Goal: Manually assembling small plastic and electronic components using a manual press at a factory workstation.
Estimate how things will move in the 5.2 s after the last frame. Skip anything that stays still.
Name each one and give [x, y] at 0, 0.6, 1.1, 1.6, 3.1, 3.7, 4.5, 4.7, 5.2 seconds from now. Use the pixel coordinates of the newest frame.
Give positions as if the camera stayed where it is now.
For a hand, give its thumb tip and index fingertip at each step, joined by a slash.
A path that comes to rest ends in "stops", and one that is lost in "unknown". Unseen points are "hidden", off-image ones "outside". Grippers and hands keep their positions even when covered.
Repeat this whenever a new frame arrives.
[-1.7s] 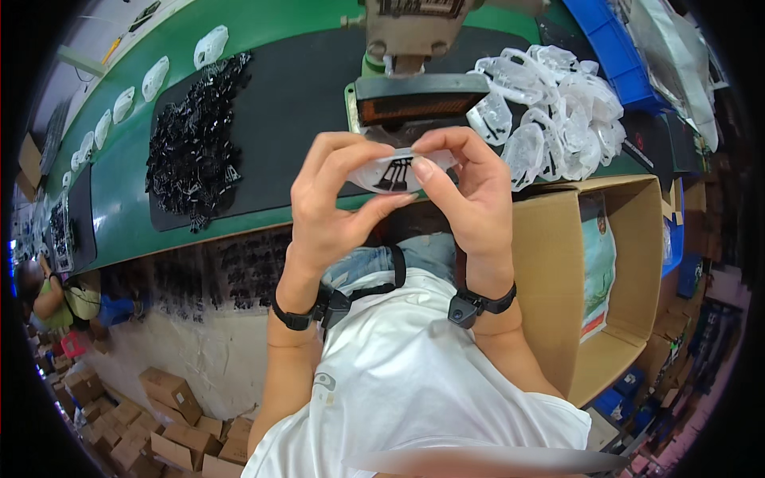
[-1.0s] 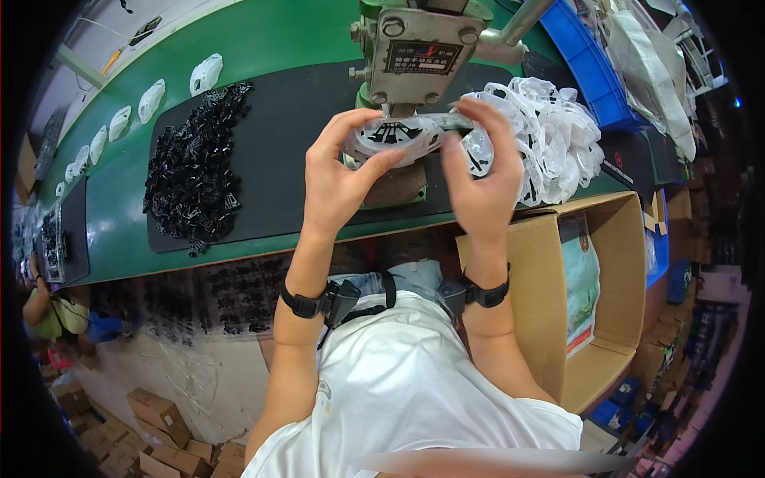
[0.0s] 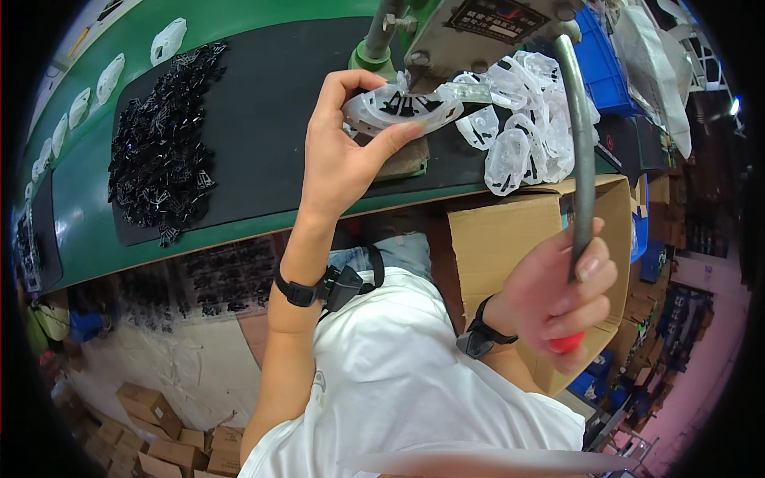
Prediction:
translucent shell with black insert: [402, 109] [403, 112] [257, 15] hidden [222, 13] stops
press lever with red knob: [581, 167] [664, 125] hidden hidden hidden hidden hidden hidden hidden
translucent plastic shell: [507, 161] [507, 161] [507, 161] [507, 161] [291, 295] [313, 278] [292, 214] [281, 213] [293, 246]
black ribbed plastic insert: hidden hidden hidden hidden hidden [231, 81] [310, 210] [337, 188] [356, 202]
left hand: [417, 128]/[380, 87] [405, 134]/[379, 93] [200, 29]/[220, 17] [265, 15]/[256, 16] [268, 299]/[269, 274] [271, 282]/[300, 247] [311, 271]/[239, 156] [303, 259]/[222, 161] [316, 247]/[284, 224]

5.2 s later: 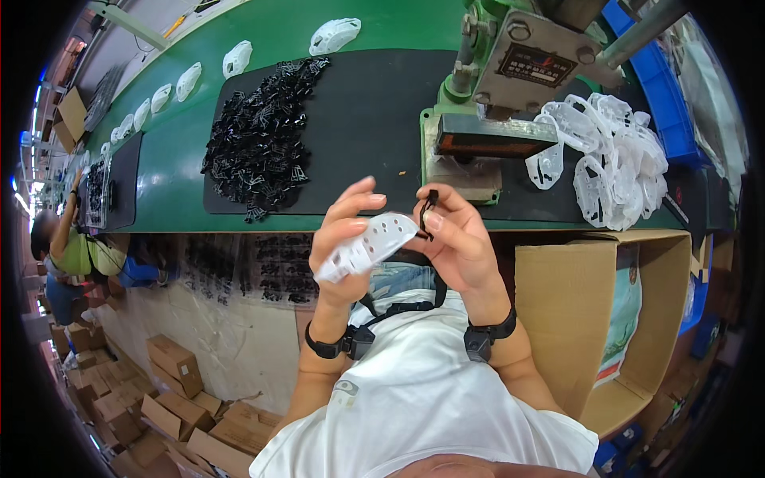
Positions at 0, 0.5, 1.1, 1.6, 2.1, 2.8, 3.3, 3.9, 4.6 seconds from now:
press lever with red knob: [646, 26] [646, 26] [646, 26] [646, 26] [646, 26] [646, 26] [646, 26] [615, 40] [623, 193]
translucent plastic shell: [366, 246] [419, 271] [395, 255] [385, 231] [396, 228] [459, 182] [473, 134] [480, 134] [483, 141]
black ribbed plastic insert: [427, 215] [440, 196] [441, 223] [400, 238] [410, 230] [467, 185] [477, 131] [484, 131] [478, 135]
left hand: [386, 246]/[362, 220] [434, 336]/[428, 240] [428, 287]/[375, 220] [426, 241]/[360, 212] [433, 241]/[369, 213] [471, 201]/[451, 161] [481, 153]/[462, 113] [488, 154]/[469, 117] [488, 157]/[458, 118]
right hand: [432, 219]/[419, 192] [437, 209]/[435, 179] [445, 223]/[460, 195] [411, 239]/[429, 226] [423, 232]/[441, 226] [480, 181]/[488, 163] [503, 147]/[511, 123] unknown

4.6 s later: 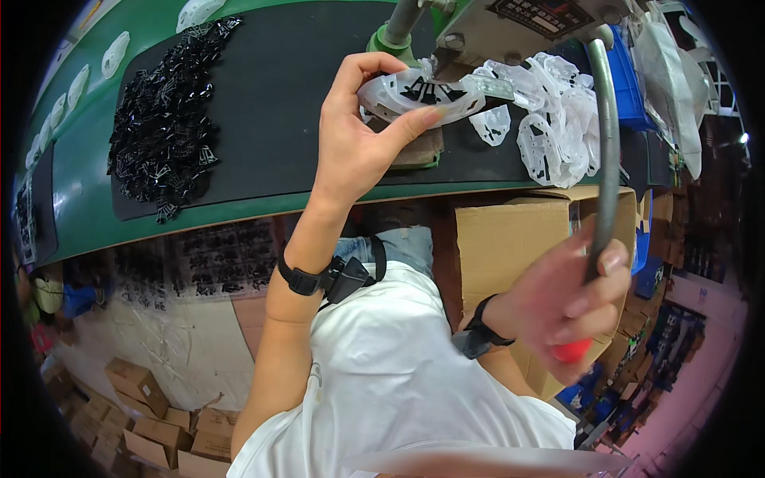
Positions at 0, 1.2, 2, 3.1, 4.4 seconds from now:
translucent plastic shell: [421, 98] [359, 222] [355, 231] outside outside
translucent plastic shell: [490, 122] [490, 122] [490, 122] [507, 125] [257, 206]
left hand: [441, 116]/[405, 71] [302, 29]/[300, 36] [345, 209]/[369, 183] [318, 11]/outside [270, 225]/[251, 211]
right hand: [562, 380]/[551, 340] [412, 193]/[434, 166] [376, 180]/[384, 161] [501, 150]/[505, 142] [230, 82]/[235, 75]

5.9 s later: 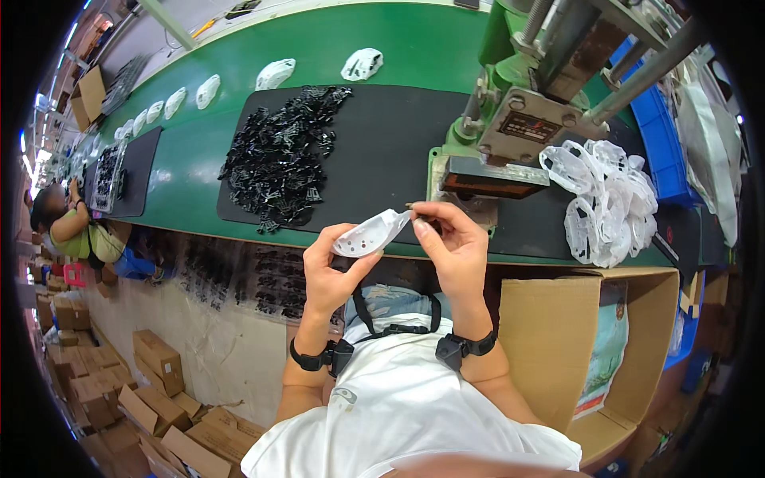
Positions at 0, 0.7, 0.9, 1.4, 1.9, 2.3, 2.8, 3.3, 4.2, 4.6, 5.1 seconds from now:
press lever with red knob: [651, 69] [651, 69] [651, 69] [651, 69] [651, 69] [651, 69] [598, 104] [605, 231] [643, 77] stops
translucent plastic shell: [372, 233] [424, 235] [430, 230] [448, 229] [473, 221] [479, 174] [478, 177] [477, 180] [401, 164] [390, 131] [376, 92]
black ribbed plastic insert: [414, 212] [450, 233] [452, 244] [444, 241] [471, 220] [481, 171] [480, 170] [480, 174] [385, 162] hidden hidden
translucent plastic shell: hidden hidden hidden [581, 227] [581, 227] [581, 227] [581, 227] [581, 227] [576, 218] [575, 215] [555, 209]
left hand: [374, 253]/[357, 228] [419, 252]/[416, 223] [425, 252]/[420, 221] [439, 251]/[437, 222] [461, 238]/[458, 196] [480, 196]/[463, 156] [479, 193]/[460, 154] [482, 198]/[457, 157] [371, 181]/[375, 147] [362, 43]/[372, 42] [378, 129]/[380, 116]
right hand: [414, 228]/[417, 208] [442, 240]/[456, 219] [445, 245]/[457, 228] [456, 237]/[468, 229] [484, 219]/[488, 204] [490, 187]/[510, 165] [710, 189]/[709, 144] [584, 418]/[578, 354] [646, 129]/[657, 102] [556, 239]/[580, 224] [546, 230]/[557, 223]

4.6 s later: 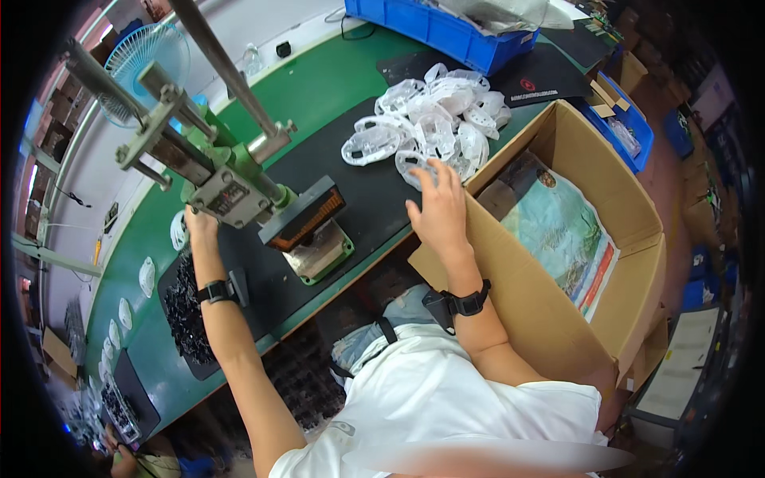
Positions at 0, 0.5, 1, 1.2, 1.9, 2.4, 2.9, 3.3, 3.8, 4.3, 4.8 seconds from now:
translucent plastic shell: [235, 241] [211, 225] [190, 211] stops
translucent plastic shell: [415, 168] [400, 179] [334, 294] [299, 328] [280, 353] [287, 343] [274, 343] [277, 335] [270, 324] [294, 304] [319, 295]
black ribbed plastic insert: hidden hidden hidden hidden [237, 270] [246, 256] [248, 267] [275, 277] [281, 303] [291, 303] [319, 301]
left hand: [198, 186]/[205, 178] [235, 242]/[232, 232] [336, 318]/[310, 283] [306, 343]/[282, 323] [289, 364]/[267, 353] [295, 355]/[272, 343] [280, 356]/[257, 345] [287, 346]/[263, 336] [284, 336]/[256, 324] [315, 314]/[284, 297] [333, 307]/[307, 287]
right hand: [417, 199]/[422, 171] [405, 200]/[410, 187] [354, 302]/[343, 288] [318, 333]/[307, 315] [240, 266]/[240, 256] [249, 264]/[244, 247] [253, 275]/[240, 262] [274, 279]/[265, 269] [287, 298]/[277, 286] [297, 300]/[294, 288] [317, 293]/[313, 280]

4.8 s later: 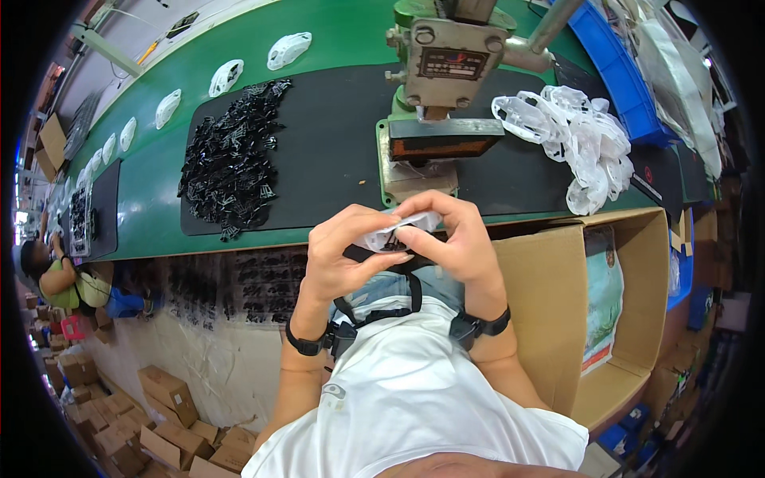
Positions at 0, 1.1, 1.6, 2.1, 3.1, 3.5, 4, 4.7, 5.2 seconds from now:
press lever with red knob: [557, 20] [557, 20] [589, 178] [589, 170] [565, 37] outside stops
translucent plastic shell: [398, 232] [429, 141] [424, 144] [425, 146] hidden hidden [336, 43] stops
black ribbed plastic insert: [396, 240] [430, 135] [428, 139] [429, 141] hidden hidden hidden hidden hidden
translucent plastic shell: [519, 117] [519, 117] [519, 117] [519, 117] [519, 117] [519, 117] [518, 117] [349, 267] [305, 277]
left hand: [404, 253]/[393, 217] [431, 154]/[411, 124] [436, 155]/[410, 124] [432, 158]/[407, 130] [303, 43]/[307, 56] [325, 52]/[326, 41] [347, 78]/[332, 59] [373, 278]/[350, 237] [319, 289]/[299, 267]

